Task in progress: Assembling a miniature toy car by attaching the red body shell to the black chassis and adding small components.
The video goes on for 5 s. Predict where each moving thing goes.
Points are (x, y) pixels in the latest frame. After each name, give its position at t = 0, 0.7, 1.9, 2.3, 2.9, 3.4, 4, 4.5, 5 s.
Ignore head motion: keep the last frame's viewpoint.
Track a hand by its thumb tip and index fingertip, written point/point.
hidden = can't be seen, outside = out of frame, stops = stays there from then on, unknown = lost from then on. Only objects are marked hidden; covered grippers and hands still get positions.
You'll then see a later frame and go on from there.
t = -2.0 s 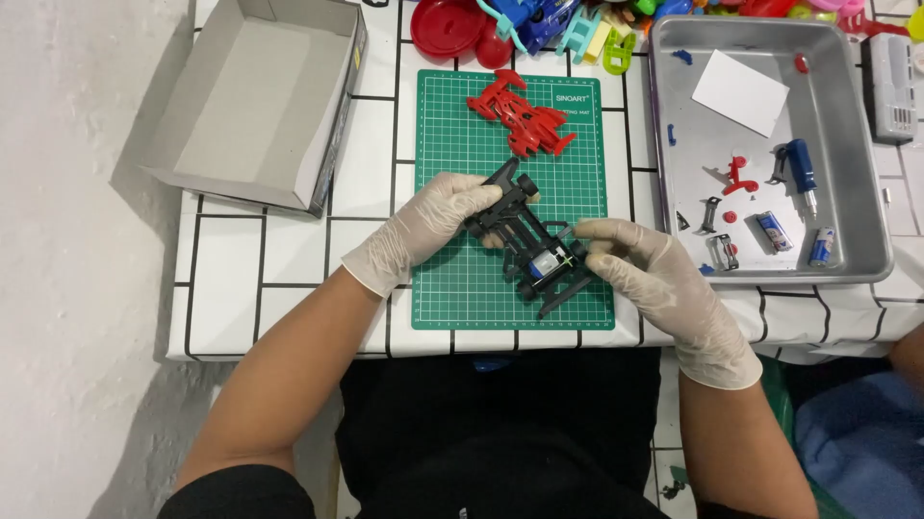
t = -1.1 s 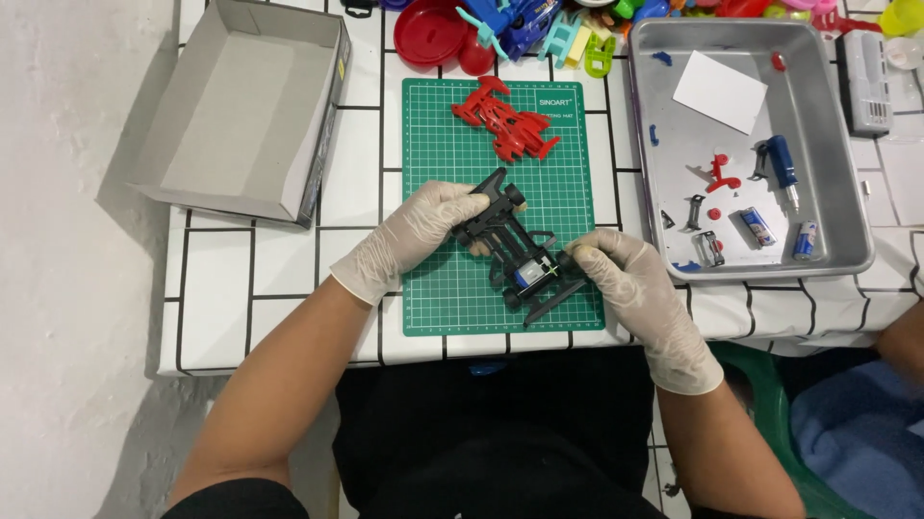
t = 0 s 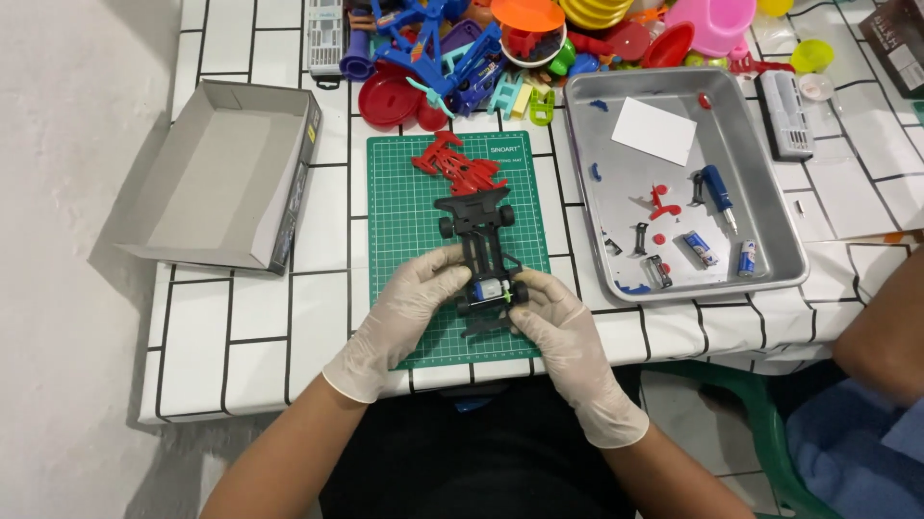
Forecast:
black toy car chassis: (482, 259) (468, 244) (473, 247) (475, 250) (470, 250) (471, 249) (473, 255) (473, 272) (474, 274)
black plastic retaining clip: (640, 238) (638, 244) (472, 248) (473, 241) (468, 250) (470, 254) (474, 258) hidden hidden
left hand: (473, 271)/(480, 243) (465, 245)/(471, 222) (474, 262)/(478, 222) (472, 263)/(476, 224) (472, 246)/(476, 227) (476, 249)/(476, 229) (478, 254)/(479, 241) (483, 266)/(481, 246) (484, 265)/(483, 248)
right hand: (508, 314)/(514, 273) (641, 260)/(632, 241) (480, 246)/(483, 221) (488, 245)/(491, 224) (483, 253)/(495, 224) (475, 255)/(487, 235) (480, 258)/(486, 240) (487, 242)/(474, 214) (492, 248)/(485, 229)

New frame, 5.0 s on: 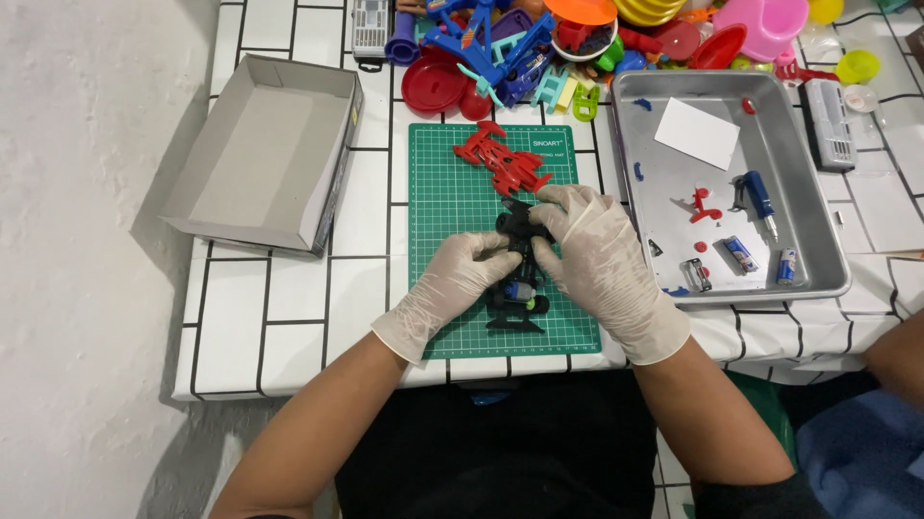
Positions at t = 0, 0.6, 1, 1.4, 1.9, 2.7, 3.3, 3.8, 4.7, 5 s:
black toy car chassis: (518, 267) (519, 268) (523, 270) (523, 270) (480, 217) (458, 204) (469, 213) (475, 226) stops
red car body shell: (501, 160) (501, 160) (501, 160) (501, 160) (501, 160) (518, 171) (514, 223) (486, 215) stops
left hand: (533, 258)/(528, 241) (529, 261)/(526, 245) (525, 261)/(521, 242) (520, 262)/(518, 242) (476, 208)/(473, 192) (447, 191)/(445, 170) (466, 208)/(464, 174) (484, 219)/(488, 184) (493, 227)/(494, 184) (491, 225)/(495, 183)
right hand: (536, 241)/(532, 222) (536, 246)/(532, 222) (544, 249)/(533, 223) (544, 249)/(531, 220) (571, 200)/(555, 157) (516, 215)/(539, 158) (504, 273)/(535, 201) (485, 274)/(512, 203) stops

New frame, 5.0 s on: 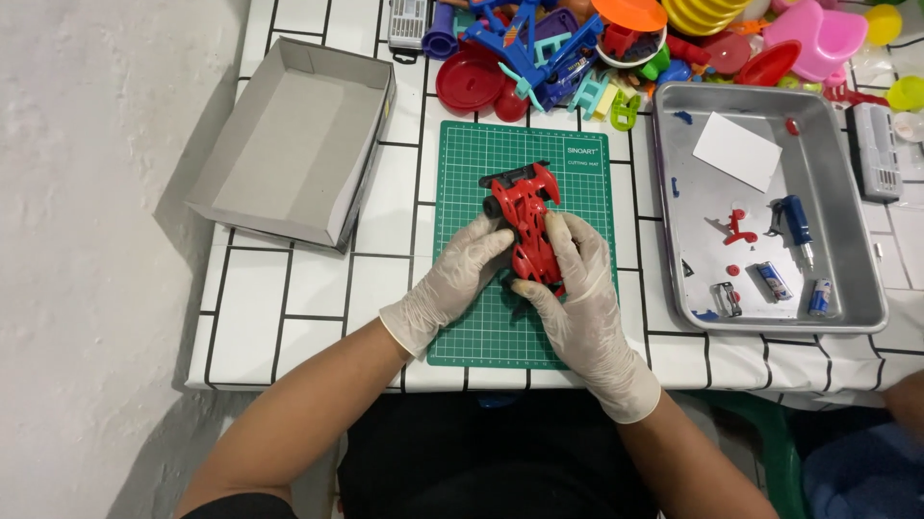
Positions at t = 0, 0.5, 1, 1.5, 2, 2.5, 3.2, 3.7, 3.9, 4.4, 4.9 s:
black toy car chassis: (513, 231) (496, 247) (490, 250) (495, 253) (504, 243) (506, 238) (505, 237) (498, 233) (502, 240) (505, 248) (505, 249)
red car body shell: (530, 226) (504, 216) (495, 219) (497, 220) (506, 213) (501, 206) (501, 207) (490, 206) (492, 211) (500, 224) (502, 226)
small black body lock: (687, 268) (687, 268) (687, 268) (687, 268) (687, 268) (688, 266) (650, 270) (523, 283) (516, 281) (524, 281) (514, 282)
left hand: (525, 235)/(531, 191) (501, 213)/(497, 182) (498, 209)/(493, 182) (521, 233)/(514, 200) (527, 230)/(519, 200) (509, 218)/(510, 204) (505, 215)/(509, 202) (510, 208)/(503, 198) (516, 217)/(510, 202) (523, 226)/(518, 216) (524, 226)/(518, 218)
right hand: (512, 285)/(551, 212) (535, 286)/(532, 209) (521, 271)/(510, 229) (523, 272)/(512, 233) (552, 270)/(543, 229) (696, 279)/(684, 263) (656, 289)/(661, 266) (524, 294)/(526, 290) (519, 285)/(520, 281) (528, 289)/(525, 290) (516, 288)/(513, 292)

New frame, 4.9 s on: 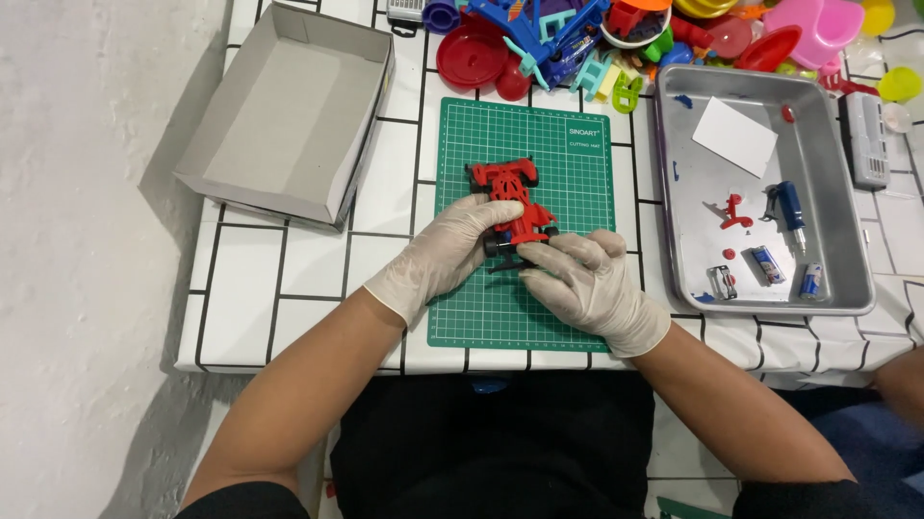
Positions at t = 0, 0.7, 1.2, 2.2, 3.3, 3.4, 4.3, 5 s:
black toy car chassis: (511, 228) (512, 226) (514, 238) (558, 262) (570, 263) (567, 250) (541, 220) (535, 226)
red car body shell: (511, 202) (511, 200) (506, 207) (551, 230) (567, 230) (563, 215) (544, 199) (538, 214)
small red guide roller: (728, 254) (728, 254) (728, 254) (728, 254) (728, 254) (728, 254) hidden (610, 147)
left hand: (531, 203)/(524, 196) (531, 202)/(525, 193) (540, 202)/(519, 200) (587, 229)/(564, 222) (586, 233)/(574, 220) (584, 222)/(572, 206) (549, 207)/(556, 188) (549, 222)/(549, 194)
right hand: (521, 267)/(519, 271) (526, 253)/(521, 251) (546, 252)/(544, 244) (579, 280)/(604, 266) (583, 291)/(606, 276) (581, 299)/(605, 266) (732, 245)/(740, 255) (598, 156)/(609, 136)

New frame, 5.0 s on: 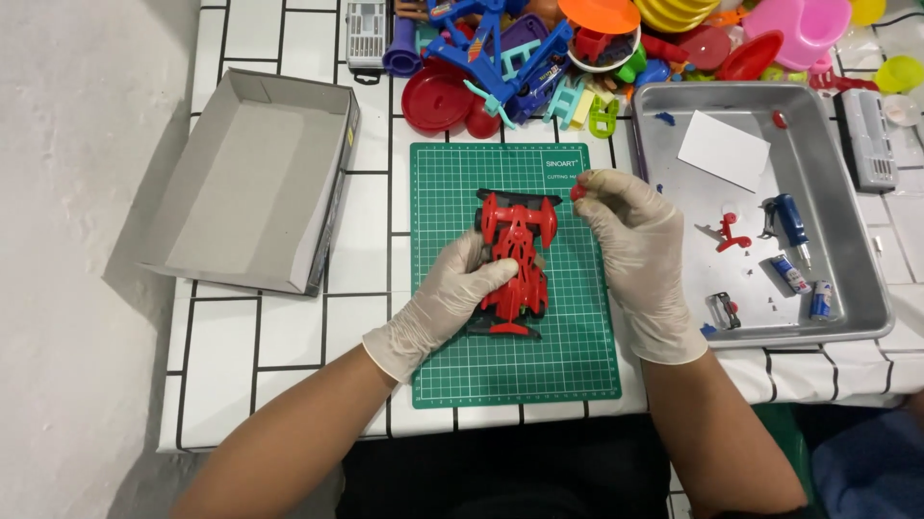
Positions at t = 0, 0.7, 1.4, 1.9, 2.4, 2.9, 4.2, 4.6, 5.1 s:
black toy car chassis: (511, 274) (514, 272) (513, 274) (513, 272) (516, 273) (514, 274) (519, 257) (527, 281) (531, 312)
red car body shell: (514, 261) (518, 259) (517, 261) (518, 261) (519, 262) (517, 261) (523, 237) (529, 262) (535, 298)
small red guide roller: (577, 192) (566, 203) (570, 204) (570, 205) (565, 205) (564, 205) (567, 176) (563, 193) (575, 232)
tiny metal screw: hidden hidden hidden hidden hidden hidden hidden (749, 262) (624, 247)
left hand: (525, 270)/(524, 238) (531, 269)/(531, 242) (526, 268)/(525, 244) (527, 266)/(525, 243) (528, 271)/(529, 244) (534, 269)/(534, 244) (521, 230)/(535, 220) (531, 265)/(551, 249) (543, 306)/(561, 275)
right hand: (569, 198)/(578, 176) (561, 208)/(569, 198) (563, 210)/(569, 199) (565, 211)/(576, 201) (564, 210)/(572, 198) (559, 212)/(568, 197) (758, 279)/(751, 271) (766, 272)/(752, 273) (620, 259)/(624, 246)

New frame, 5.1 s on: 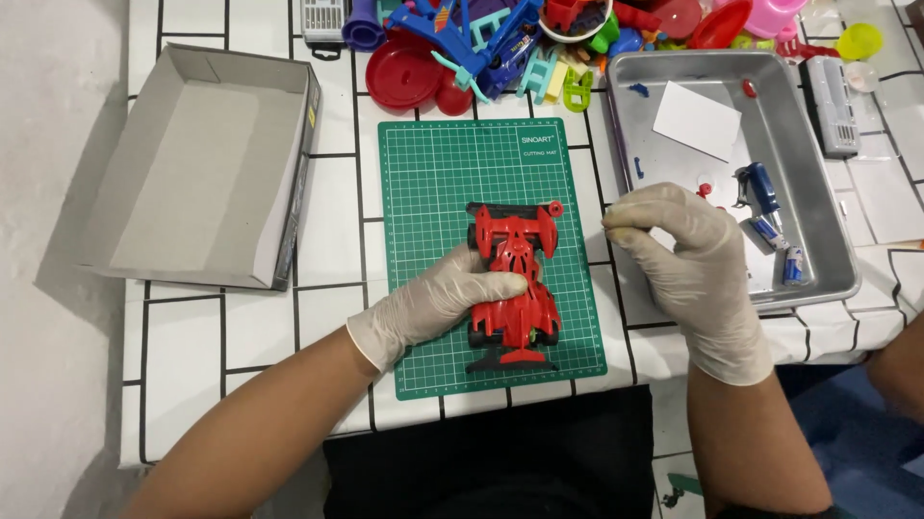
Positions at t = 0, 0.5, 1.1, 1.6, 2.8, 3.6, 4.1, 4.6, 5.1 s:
black toy car chassis: (513, 294) (514, 300) (510, 296) (505, 297) (501, 294) (502, 294) (505, 287) (504, 274) (503, 275)
red car body shell: (517, 280) (521, 286) (522, 282) (521, 283) (518, 280) (517, 280) (515, 277) (509, 259) (509, 260)
tiny metal screw: (605, 222) (569, 217) (559, 215) (558, 215) (555, 210) (554, 213) (547, 204) (560, 202) (563, 206)
left hand: (526, 287)/(541, 255) (532, 301)/(546, 268) (530, 300)/(543, 265) (538, 308)/(545, 272) (549, 295)/(553, 252) (552, 304)/(562, 251) (539, 295)/(546, 232) (518, 260)/(524, 225) (515, 259)/(521, 218)
right hand: (602, 235)/(604, 220) (566, 219)/(569, 212) (562, 213)/(561, 204) (565, 213)/(566, 206) (558, 218)/(559, 207) (561, 215)/(560, 219) (584, 220)/(571, 221) (734, 281)/(716, 272) (725, 272)/(725, 272)

